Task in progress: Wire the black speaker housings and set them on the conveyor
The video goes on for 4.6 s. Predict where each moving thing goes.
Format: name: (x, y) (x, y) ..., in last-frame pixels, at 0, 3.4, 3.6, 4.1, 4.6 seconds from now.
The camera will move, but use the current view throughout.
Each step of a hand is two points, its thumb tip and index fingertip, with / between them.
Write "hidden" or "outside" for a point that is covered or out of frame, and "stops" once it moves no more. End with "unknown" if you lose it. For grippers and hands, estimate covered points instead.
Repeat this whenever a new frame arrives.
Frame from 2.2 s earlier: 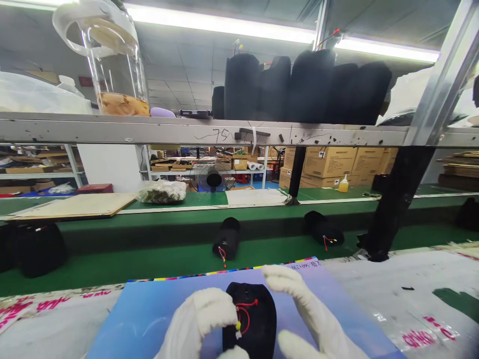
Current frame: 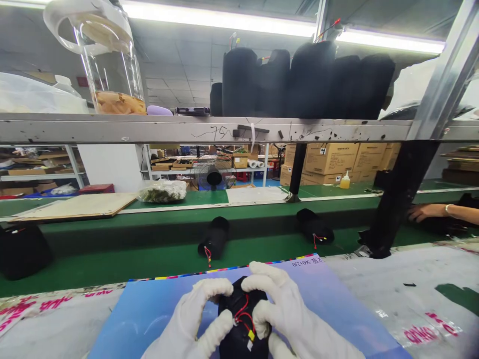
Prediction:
black speaker housing with red wires: (244, 321) (237, 319) (234, 316) (237, 318) (235, 321)
left hand: (228, 316)/(229, 293) (223, 319)/(225, 283) (217, 307)/(216, 268) (232, 330)/(229, 281) (216, 304)/(223, 271)
right hand: (265, 321)/(248, 313) (243, 308)/(235, 286) (241, 303)/(233, 283) unknown

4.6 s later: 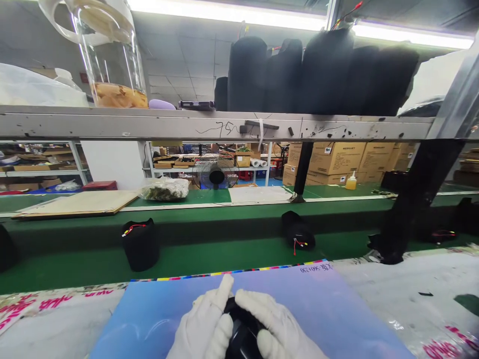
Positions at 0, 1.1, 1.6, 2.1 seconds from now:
black speaker housing with red wires: (242, 332) (243, 339) (244, 327) (244, 318)
right hand: (261, 335)/(241, 296) (252, 334)/(234, 307) unknown

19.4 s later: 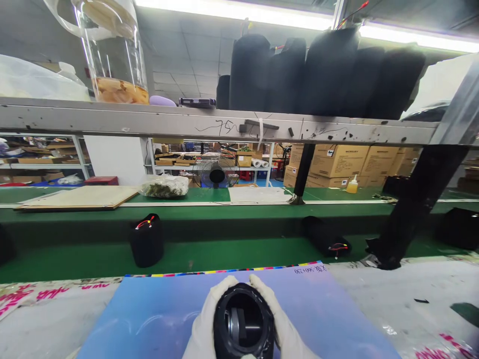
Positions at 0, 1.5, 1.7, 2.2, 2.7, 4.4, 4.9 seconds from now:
black speaker housing with red wires: (243, 323) (246, 325) (246, 326) (235, 331) (238, 323) (235, 332) (232, 337)
left hand: (251, 352)/(236, 285) (232, 312)/(232, 272) (231, 300)/(229, 268) (224, 282)/(234, 271) (215, 284)/(222, 266) (217, 287)/(223, 305) (218, 291)/(211, 305)
right hand: (252, 326)/(245, 298) (263, 318)/(249, 282) (268, 313)/(246, 282) (249, 323)/(230, 285) (250, 325)/(231, 278) outside/(215, 307) outside/(234, 295)

